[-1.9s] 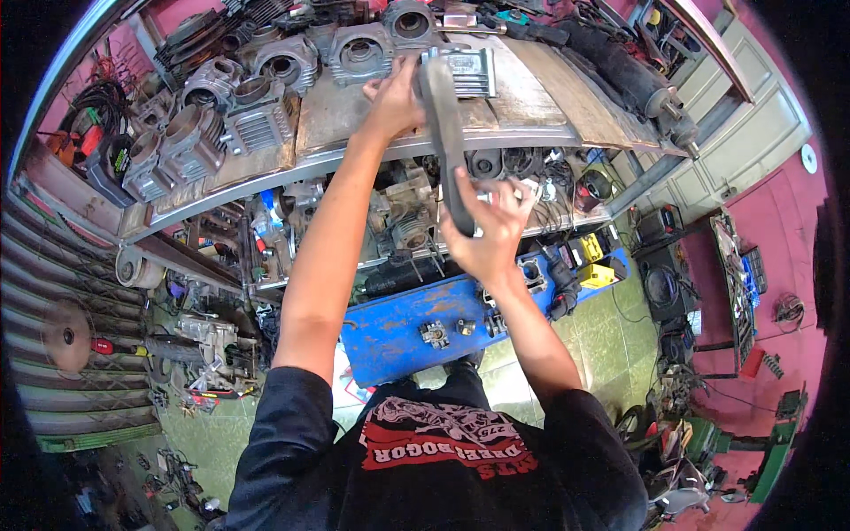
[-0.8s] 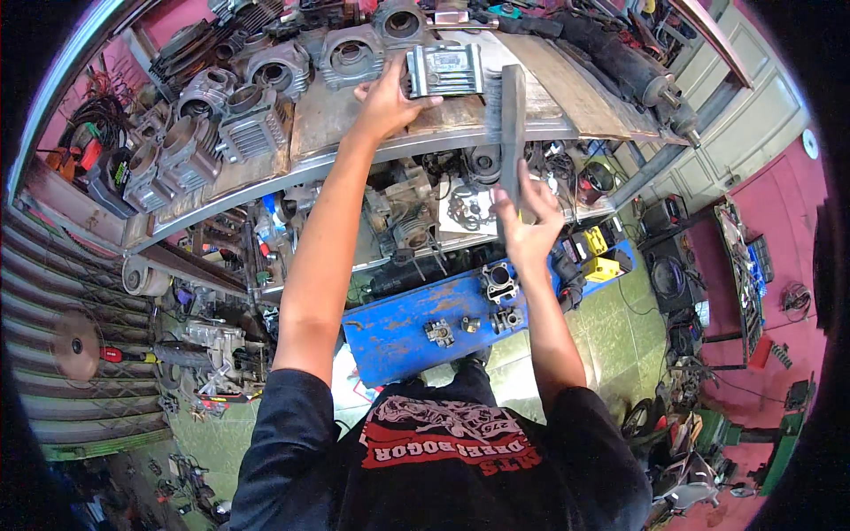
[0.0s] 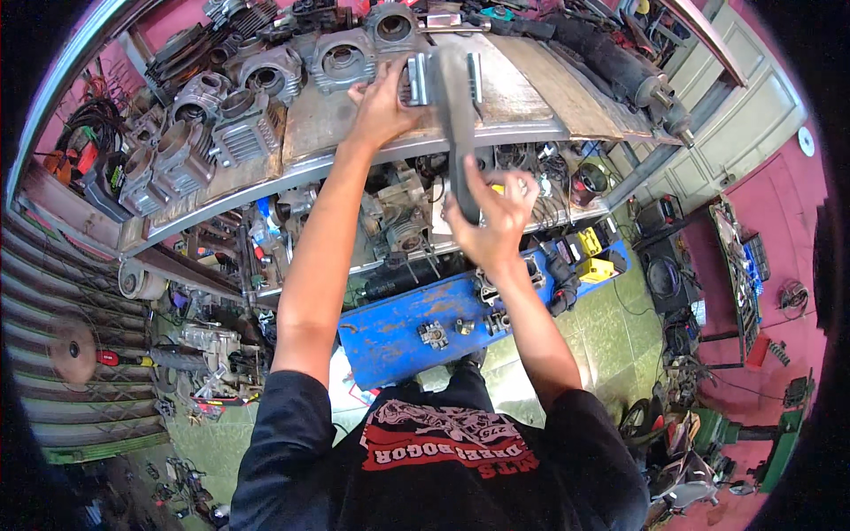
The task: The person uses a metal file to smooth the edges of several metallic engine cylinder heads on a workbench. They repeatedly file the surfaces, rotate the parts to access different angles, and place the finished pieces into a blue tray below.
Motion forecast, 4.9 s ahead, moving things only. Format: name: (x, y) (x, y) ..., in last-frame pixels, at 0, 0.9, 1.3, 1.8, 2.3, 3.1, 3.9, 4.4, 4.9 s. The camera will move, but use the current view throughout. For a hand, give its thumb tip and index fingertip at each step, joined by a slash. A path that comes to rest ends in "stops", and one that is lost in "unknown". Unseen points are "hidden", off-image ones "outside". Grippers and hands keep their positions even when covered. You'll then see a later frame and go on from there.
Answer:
long dark-handled file or brush: (458, 130) (466, 153) (464, 152) (460, 145) (460, 146) (433, 89) (447, 74) (442, 73) (425, 63)
finned grey engine cylinder block: (438, 78) (437, 101) (434, 99) (429, 87) (427, 93) (441, 73) (436, 84) (430, 86) (426, 79)
left hand: (433, 114)/(411, 58) (438, 140)/(421, 73) (439, 132)/(419, 79) (427, 111)/(402, 73) (416, 110)/(399, 64) (425, 109)/(418, 82) (422, 106)/(410, 79) (425, 102)/(405, 71) (427, 106)/(401, 87)
right hand: (455, 196)/(467, 154) (458, 215)/(470, 181) (459, 213)/(469, 178) (460, 201)/(469, 167) (460, 203)/(467, 171) (445, 139)/(443, 100) (471, 110)/(463, 75) (466, 110)/(462, 75) (454, 99)/(447, 69)

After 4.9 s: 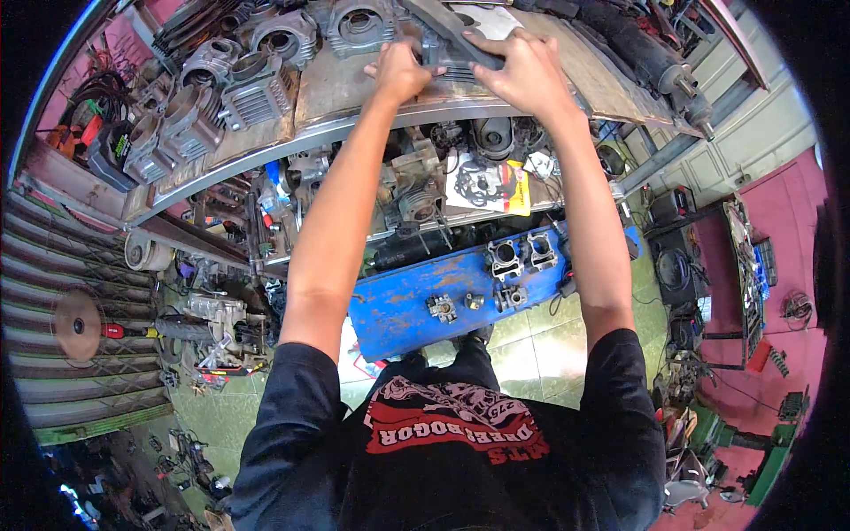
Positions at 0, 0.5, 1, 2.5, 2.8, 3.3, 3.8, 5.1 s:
long dark-handled file or brush: (449, 29) (461, 54) (463, 74) (485, 84) (502, 81) (500, 51) (521, 40) (523, 48)
left hand: (447, 75)/(422, 55) (442, 78)/(423, 39) (434, 78)/(424, 36) (445, 81)/(427, 32) (447, 85)/(433, 34) (447, 83)/(427, 39) (443, 82)/(423, 58) (432, 72)/(425, 43)
right hand: (478, 67)/(472, 38) (484, 90)/(473, 55) (481, 131)/(477, 92) (489, 142)/(499, 106) (482, 140)/(506, 108) (477, 105)/(499, 75) (521, 76)/(530, 56) (468, 68)/(465, 42)

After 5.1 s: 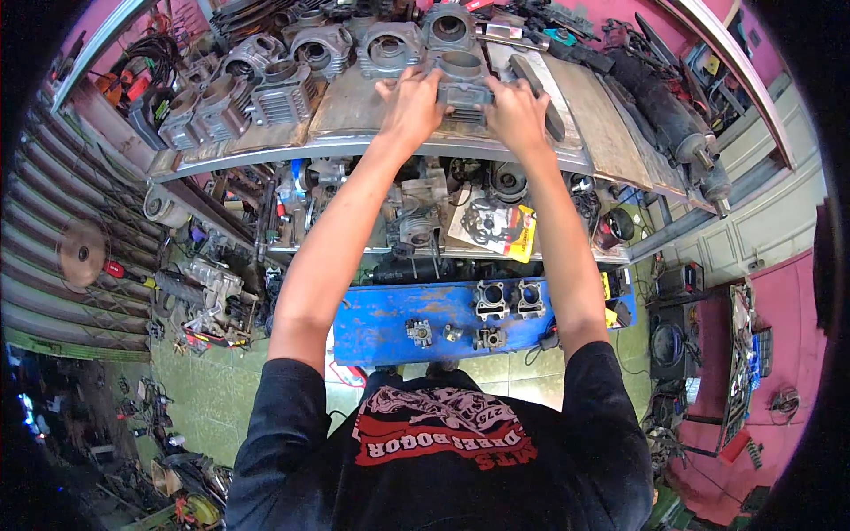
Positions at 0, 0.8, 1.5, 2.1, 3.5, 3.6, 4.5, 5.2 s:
finned grey engine cylinder block: (462, 86) (366, 87) (349, 89) stops
left hand: (446, 106)/(444, 77) (353, 103)/(347, 74) (330, 108)/(344, 75) (324, 104)/(336, 74) (465, 348)/(464, 337) (471, 342)/(472, 323) (474, 332)/(479, 307) (478, 320)/(487, 294)
right hand: (481, 107)/(483, 82) (392, 100)/(393, 76) (382, 99)/(366, 75) (377, 95)/(364, 74) (480, 344)/(484, 330) (487, 341)/(492, 323) (495, 319)/(492, 307) (496, 316)/(499, 298)

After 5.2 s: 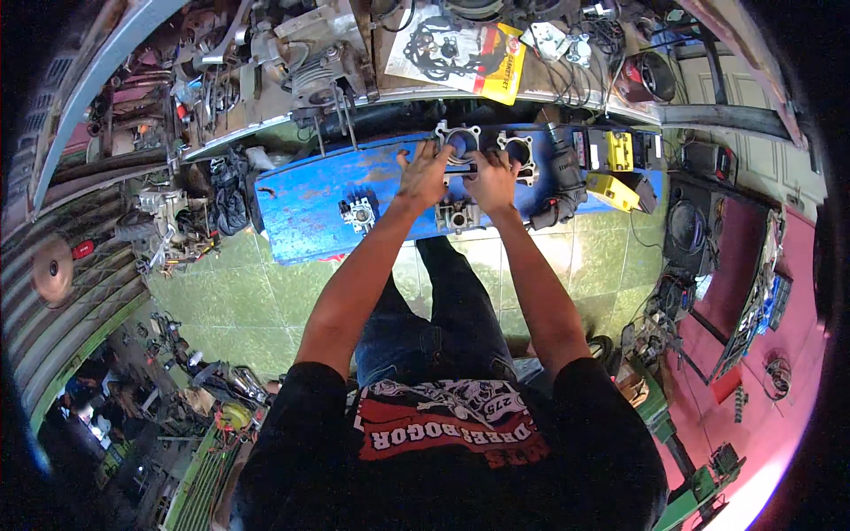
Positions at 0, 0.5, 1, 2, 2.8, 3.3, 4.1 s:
silver engine cylinder block with bright machined face: (458, 149) (459, 162) (410, 66) hidden hidden hidden hidden
left hand: (442, 188)/(452, 151) (439, 212)/(453, 169) (365, 172)/(392, 136) unknown
right hand: (469, 180)/(471, 155) (468, 198)/(472, 173) (443, 161)/(447, 130) unknown

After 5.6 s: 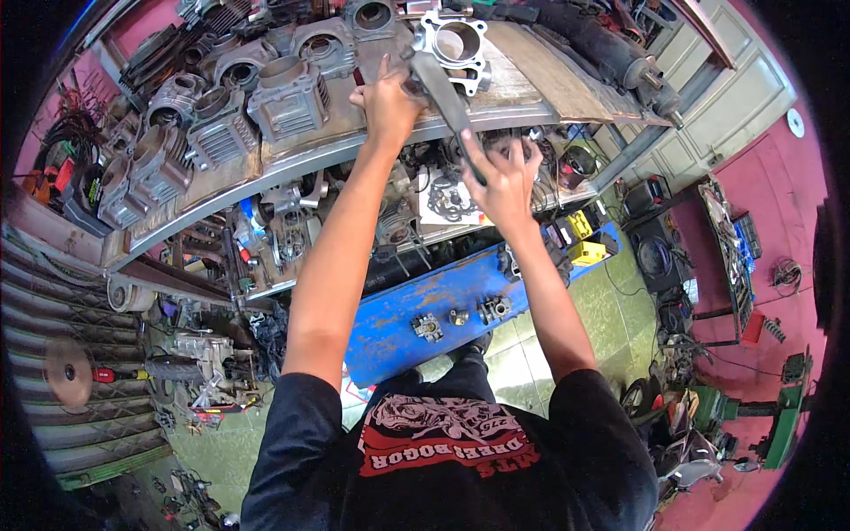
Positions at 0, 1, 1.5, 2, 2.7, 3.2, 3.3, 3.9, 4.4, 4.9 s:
long dark-handled file or brush: (449, 112) (486, 110) (438, 90) (454, 62) (463, 101) (479, 93) (500, 59) (494, 93) (487, 134) (466, 141)
right hand: (467, 165)/(463, 129) (507, 168)/(504, 135) (449, 145)/(449, 105) (451, 118)/(460, 78) (456, 150)/(465, 115) (469, 145)/(484, 108) (480, 113)/(502, 78) (471, 141)/(492, 110) (460, 178)/(482, 148) (450, 194)/(467, 159)

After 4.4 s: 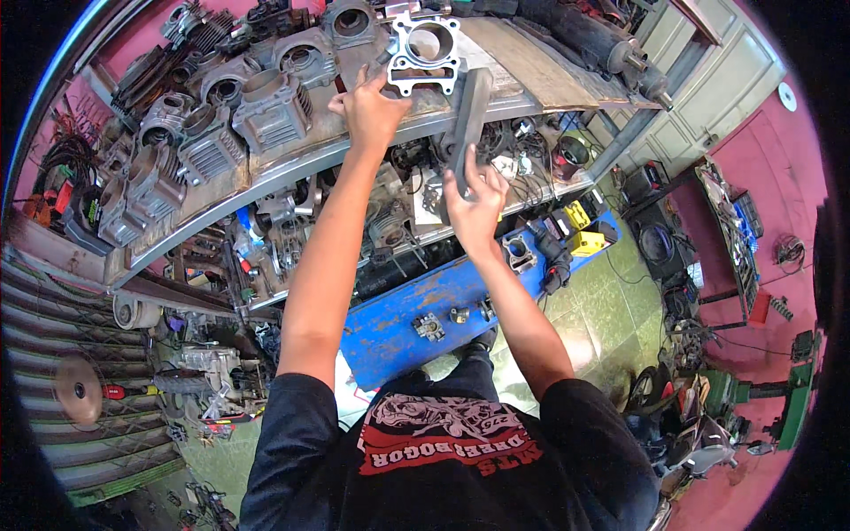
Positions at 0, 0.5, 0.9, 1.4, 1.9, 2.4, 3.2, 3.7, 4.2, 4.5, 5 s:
long dark-handled file or brush: (469, 130) (447, 139) (471, 130) (461, 128) (460, 139) (458, 146) (456, 143) (483, 124) (432, 69) (439, 91) (417, 87)
silver engine cylinder block with bright machined face: (424, 53) (424, 53) (424, 52) (423, 56) (425, 59) (426, 60) (423, 61) (419, 42) (401, 50) (402, 60) (409, 61)
left hand: (409, 100)/(391, 69) (410, 100)/(390, 70) (411, 99)/(394, 72) (414, 100)/(393, 73) (405, 88)/(392, 75) (404, 89)/(393, 71) (416, 52)/(395, 29) (421, 40)/(394, 1) (400, 68)/(373, 21) (400, 84)/(371, 32) (390, 86)/(372, 43)
right hand: (446, 176)/(465, 144) (436, 193)/(449, 157) (475, 182)/(476, 148) (465, 179)/(467, 144) (465, 188)/(467, 156) (461, 194)/(465, 164) (466, 190)/(464, 161) (483, 172)/(490, 140) (435, 124)/(438, 82) (446, 150)/(446, 106) (455, 140)/(436, 98)

